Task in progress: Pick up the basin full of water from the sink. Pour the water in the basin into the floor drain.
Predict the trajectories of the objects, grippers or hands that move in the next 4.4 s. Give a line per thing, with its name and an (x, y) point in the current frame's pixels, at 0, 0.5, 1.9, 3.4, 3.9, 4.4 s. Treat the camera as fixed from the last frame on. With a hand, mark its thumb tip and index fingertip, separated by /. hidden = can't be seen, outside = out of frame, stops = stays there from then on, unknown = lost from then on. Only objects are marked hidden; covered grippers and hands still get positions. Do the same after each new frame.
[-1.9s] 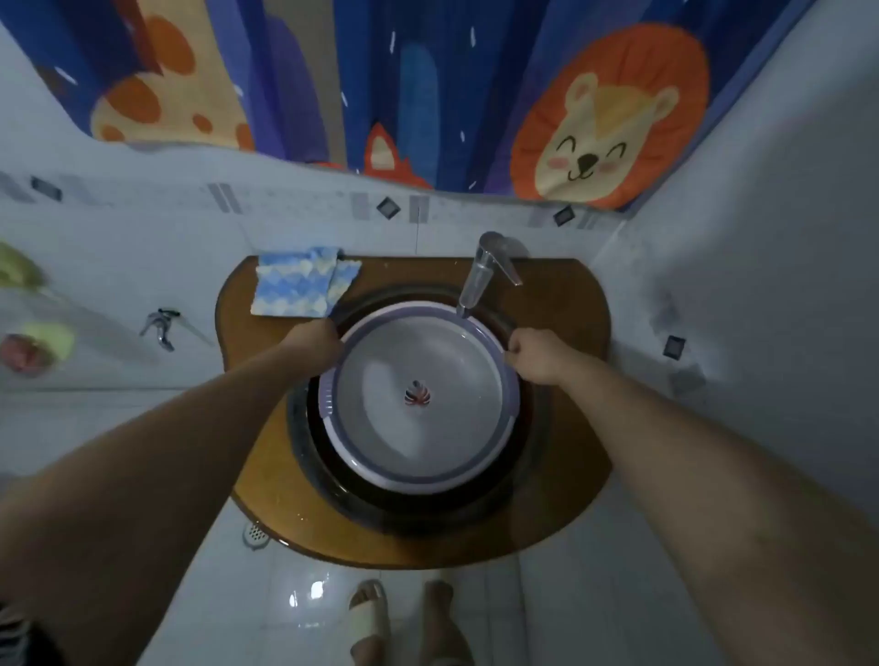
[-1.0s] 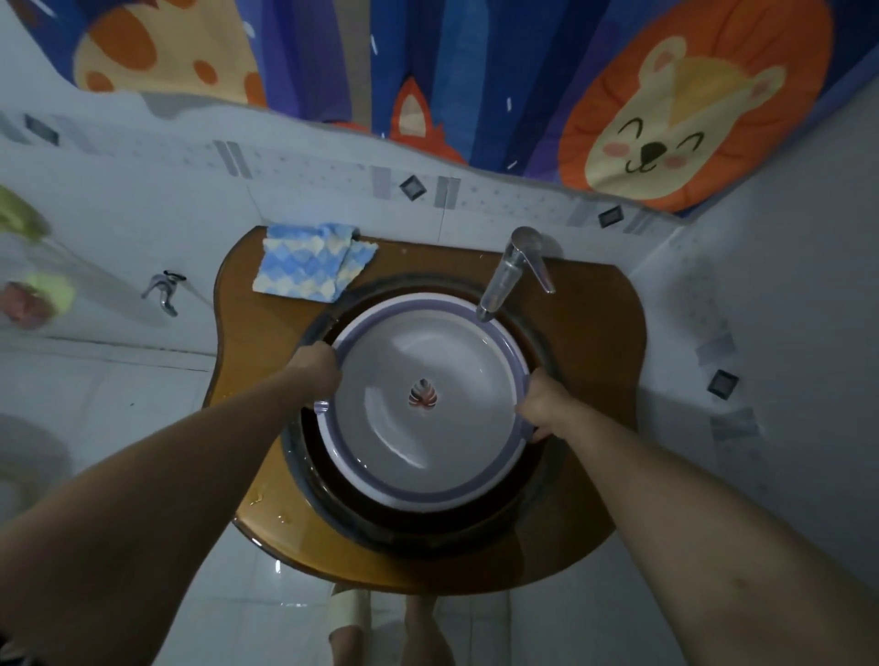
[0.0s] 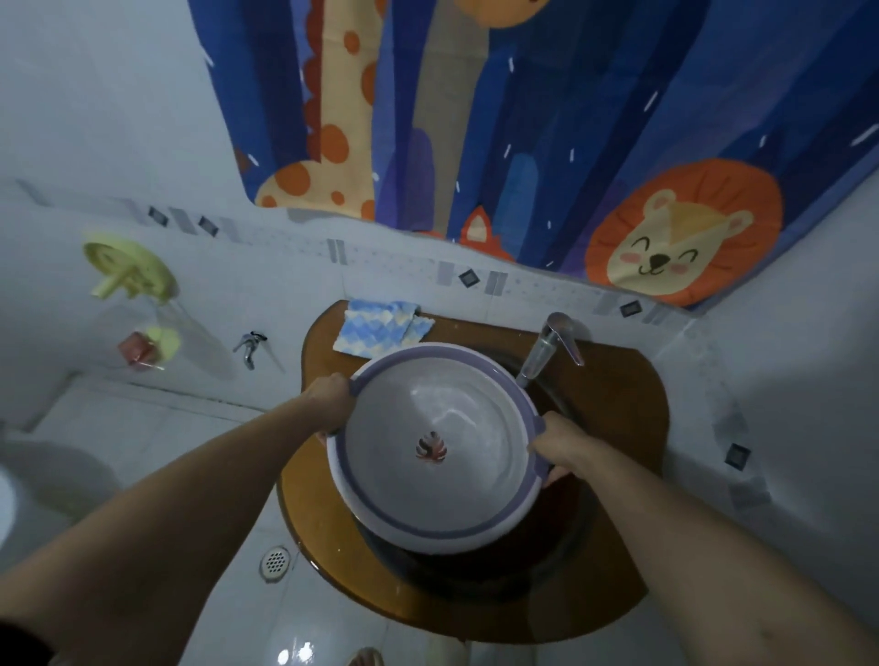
white basin with purple rim: (437, 448) (407, 438) outside (108, 506) (179, 518) (217, 526)
left hand: (349, 401)/(345, 405) (311, 387)/(304, 397) outside (15, 523)/(10, 522) (107, 536)/(103, 537) (155, 537)/(153, 538)
right hand: (530, 454)/(521, 445) (506, 427)/(501, 420) (153, 411)/(158, 400) (196, 451)/(198, 450) (241, 469)/(240, 471) (269, 479)/(271, 487)

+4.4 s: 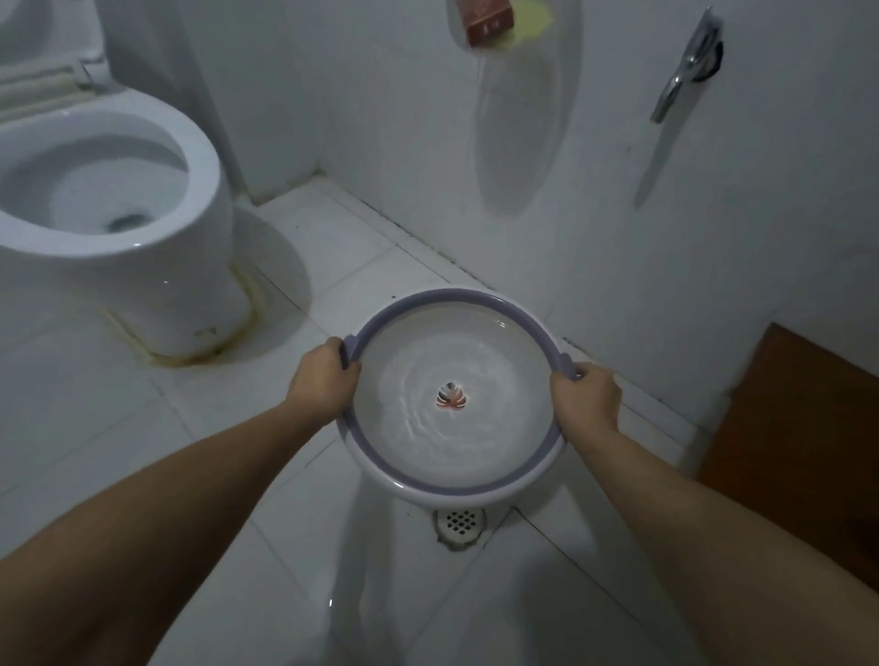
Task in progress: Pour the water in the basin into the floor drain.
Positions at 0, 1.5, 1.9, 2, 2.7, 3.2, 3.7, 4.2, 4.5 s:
white basin with purple rim: (453, 395) (477, 421) stops
left hand: (353, 356)/(349, 358) (395, 379)/(387, 379) (401, 377)/(395, 374) (400, 379)/(394, 376) (401, 380)/(394, 376) (403, 383)/(397, 379) (401, 386)/(394, 380) stops
right hand: (563, 366)/(555, 384) (575, 415)/(580, 419) (582, 408)/(586, 415) stops

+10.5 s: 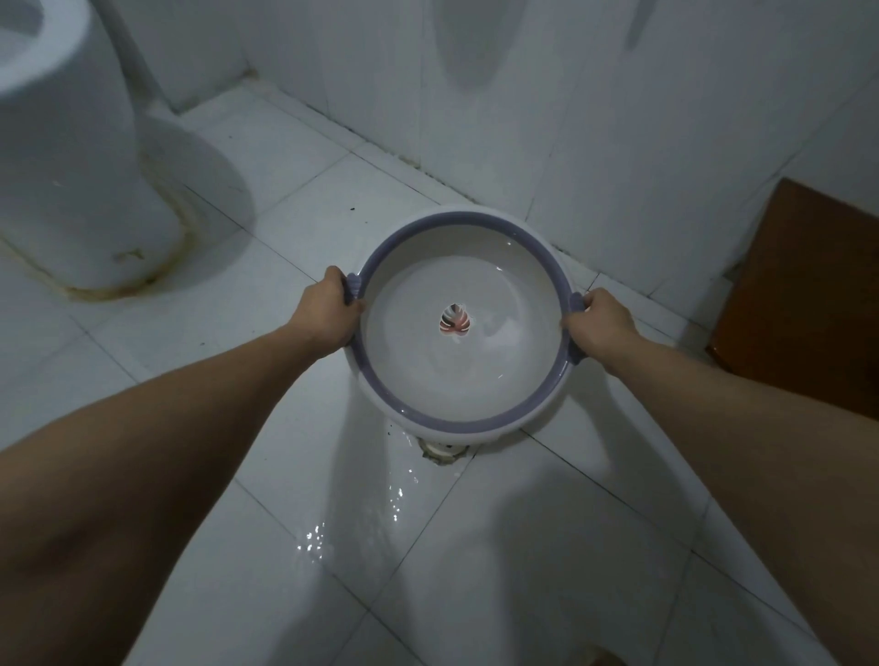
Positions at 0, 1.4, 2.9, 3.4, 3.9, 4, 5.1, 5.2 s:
right hand: (574, 296)/(577, 311) (571, 303)/(579, 311) (571, 305)/(576, 310) (574, 306)/(578, 309) (572, 304)/(576, 309) (572, 306)/(576, 309) (560, 323)/(562, 311) (561, 323)/(563, 311)

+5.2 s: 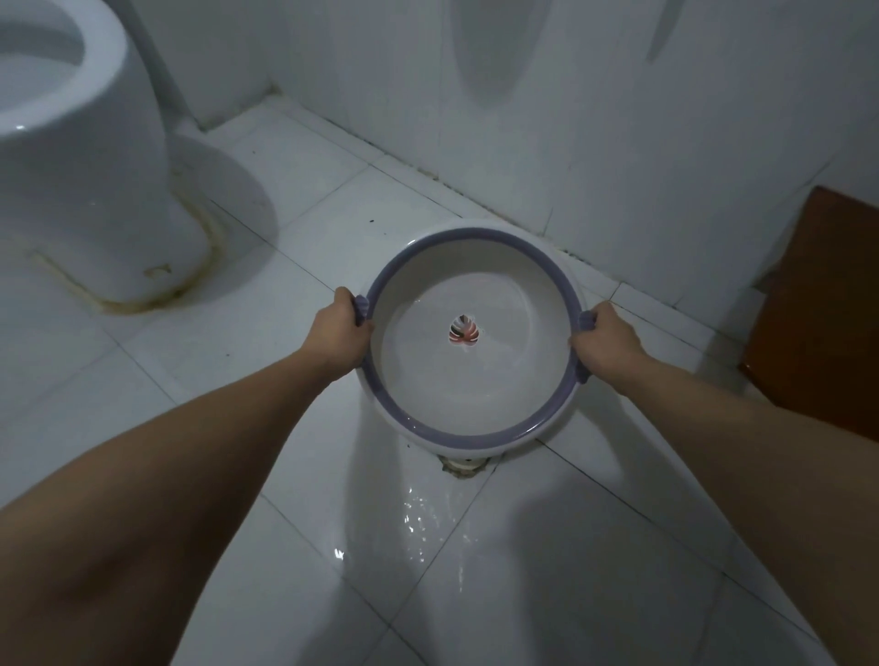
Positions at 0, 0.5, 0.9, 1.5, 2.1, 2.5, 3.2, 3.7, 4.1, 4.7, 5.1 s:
left hand: (365, 318)/(358, 311) (367, 318)/(361, 310) (373, 317)/(367, 309) (376, 317)/(369, 307) (377, 321)/(368, 312) (373, 326)/(363, 316) (372, 336)/(359, 325) (372, 345)/(357, 333) (370, 351)/(351, 341) (370, 359)/(348, 346) (368, 361)/(344, 345)

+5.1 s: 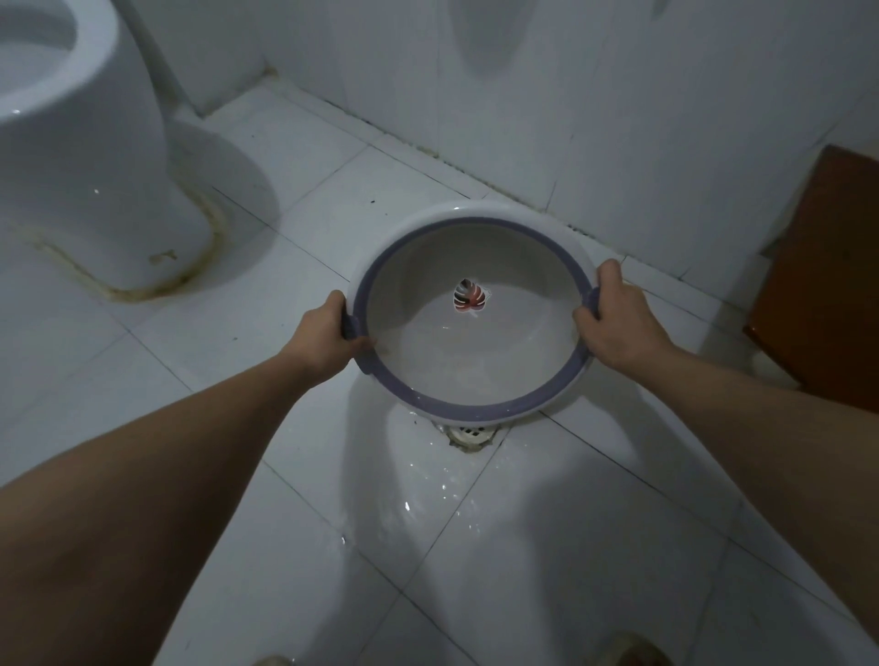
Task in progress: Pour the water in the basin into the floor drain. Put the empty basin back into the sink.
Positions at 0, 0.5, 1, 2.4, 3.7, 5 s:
white basin with purple rim: (471, 313) (473, 310) (483, 303) (488, 311) (489, 308) outside
left hand: (374, 339)/(350, 323) (376, 343)/(352, 331) (393, 361)/(387, 347) (390, 370)/(382, 352) (389, 368)/(383, 351) outside
right hand: (581, 305)/(597, 293) (585, 298)/(599, 288) (601, 294)/(615, 284) (610, 314)/(627, 306) (609, 310)/(628, 297) outside

